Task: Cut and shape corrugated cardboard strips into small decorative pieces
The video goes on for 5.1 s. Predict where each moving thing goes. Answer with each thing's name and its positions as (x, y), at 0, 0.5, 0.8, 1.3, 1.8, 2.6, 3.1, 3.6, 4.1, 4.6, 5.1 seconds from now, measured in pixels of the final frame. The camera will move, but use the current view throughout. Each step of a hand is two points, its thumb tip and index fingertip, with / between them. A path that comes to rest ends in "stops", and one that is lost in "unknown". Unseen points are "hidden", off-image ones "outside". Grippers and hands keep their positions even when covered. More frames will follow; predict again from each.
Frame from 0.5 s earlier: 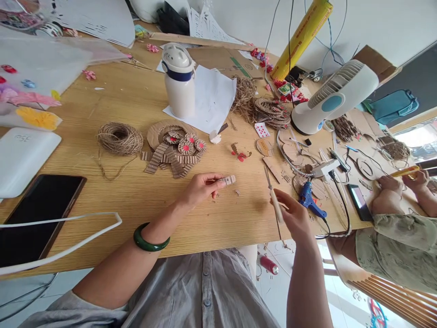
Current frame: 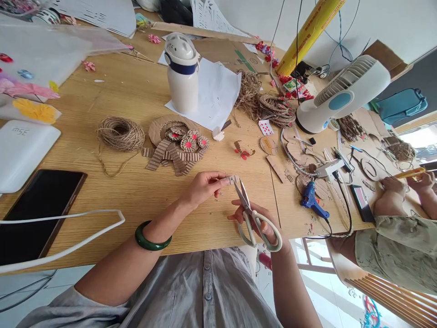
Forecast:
corrugated cardboard strip: (228, 180) (227, 182) (229, 179) (231, 182) (235, 188) (237, 178) (235, 185) (236, 182) (243, 178) (232, 174) (233, 185)
white-handled scissors: (251, 215) (247, 213) (254, 208) (274, 198) (277, 201) stops
left hand: (232, 181)/(233, 179) (232, 181)/(233, 183) (231, 180)/(232, 181) (231, 182)/(234, 182) (235, 188)/(236, 192) (234, 181)/(233, 183) (232, 181)/(233, 187) (230, 176)/(229, 182) (231, 182)/(232, 183) (236, 182)/(238, 184) (237, 189)/(235, 190)
right hand: (263, 224)/(234, 202) (257, 217)/(232, 199) (257, 203)/(242, 190) (273, 199)/(271, 187) (237, 190)/(237, 190) (233, 183)/(234, 183) (236, 183)/(236, 187) (245, 181)/(245, 185) (251, 179)/(249, 182) (240, 181)/(237, 182) (239, 186)/(233, 180)

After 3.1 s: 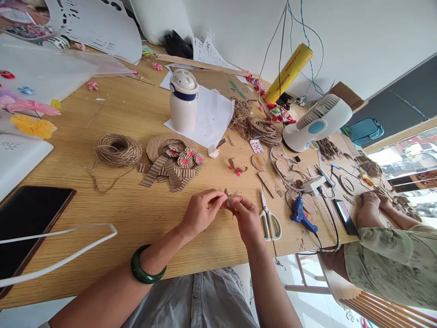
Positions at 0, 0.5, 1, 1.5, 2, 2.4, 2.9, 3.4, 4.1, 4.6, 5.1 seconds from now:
corrugated cardboard strip: (229, 200) (230, 197) (237, 194) (226, 190) (227, 201) (226, 199) (223, 195) (221, 193) (215, 191) stops
white-handled scissors: (267, 216) (267, 216) (267, 216) (267, 216) (267, 216) (267, 216) (265, 213) (256, 229) (237, 227) (236, 223) (267, 211)
left hand: (226, 197)/(227, 203) (225, 192)/(223, 198) (225, 197)/(226, 198) (230, 198)/(232, 200) (231, 205)/(229, 206) (231, 201)/(230, 205) (228, 196)/(226, 201) (225, 192)/(224, 198) (225, 192)/(223, 198) (223, 191)/(221, 196) (222, 190)/(222, 194)
right hand: (231, 199)/(230, 203) (238, 197)/(238, 200) (244, 195)/(242, 197) (234, 196)/(231, 198) (233, 201)/(227, 196) (236, 201)/(234, 203) (265, 223)/(267, 209) (265, 232)/(245, 209) (242, 230)/(223, 214) (253, 215)/(222, 207) (263, 216)/(265, 201)

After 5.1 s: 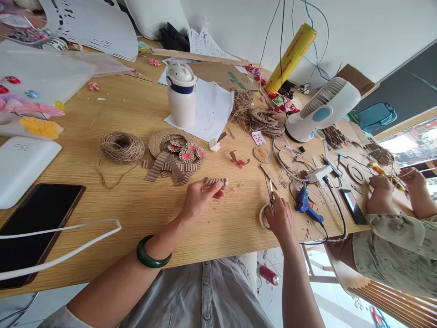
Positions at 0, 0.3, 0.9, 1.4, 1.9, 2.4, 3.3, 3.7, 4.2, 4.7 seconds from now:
left hand: (224, 182)/(224, 186) (227, 185)/(227, 189) (228, 186)/(227, 189) (227, 186)/(226, 187) (225, 182)/(225, 184) (224, 178)/(223, 181) (218, 176)/(215, 180) stops
right hand: (267, 207)/(269, 192) (265, 197)/(262, 192) (230, 186)/(227, 189) (231, 183)/(227, 189) (233, 180)/(231, 186) (222, 178)/(223, 181) (221, 171)/(221, 176) (223, 170)/(221, 175) (223, 170)/(221, 175) (227, 166)/(226, 173)

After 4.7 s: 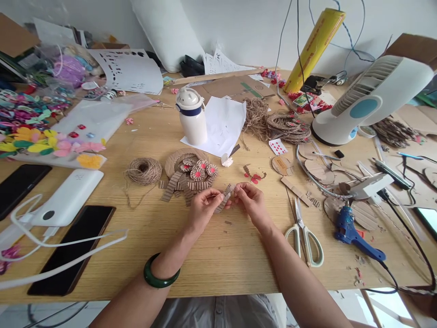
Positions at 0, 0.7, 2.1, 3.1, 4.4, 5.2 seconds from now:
corrugated cardboard strip: (224, 199) (227, 202) (226, 199) (223, 199) (234, 208) (227, 196)
white-handled scissors: (301, 232) (301, 232) (294, 254) (239, 246) (302, 234) (302, 234)
left hand: (225, 195)/(223, 198) (228, 197)/(227, 198) (227, 204)/(228, 206) (229, 203)/(231, 202) (235, 210)/(236, 213) (227, 200)/(228, 195)
right hand: (235, 186)/(236, 193) (226, 198)/(230, 200) (314, 258)/(283, 230) (246, 244)/(230, 227) (250, 218)/(249, 208) (227, 201)/(228, 201)

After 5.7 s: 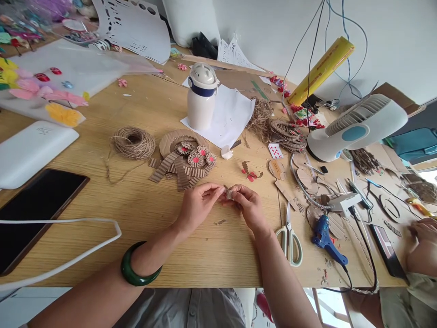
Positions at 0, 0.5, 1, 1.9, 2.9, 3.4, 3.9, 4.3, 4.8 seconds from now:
left hand: (225, 189)/(226, 190) (230, 192)/(226, 191) (229, 193)/(223, 194) (228, 196)/(224, 195) (230, 198)/(224, 194) (227, 190)/(226, 196) (225, 189)/(222, 194) (226, 187)/(224, 192) (229, 190)/(227, 197)

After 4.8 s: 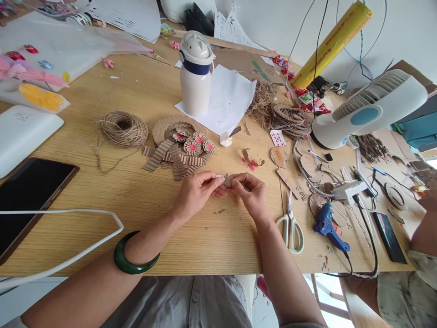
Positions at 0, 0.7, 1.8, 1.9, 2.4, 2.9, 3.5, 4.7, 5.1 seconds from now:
corrugated cardboard strip: (229, 181) (227, 182) (230, 182) (229, 182) (230, 183) (237, 177) (229, 181) (227, 186) (235, 184)
right hand: (231, 179)/(232, 184) (231, 179)/(232, 181) (232, 181)/(239, 186) (231, 181)/(238, 186) (233, 182)/(241, 186) (241, 176)/(248, 181) (233, 180)/(236, 179) (228, 180)/(229, 182) (236, 175)/(232, 179)

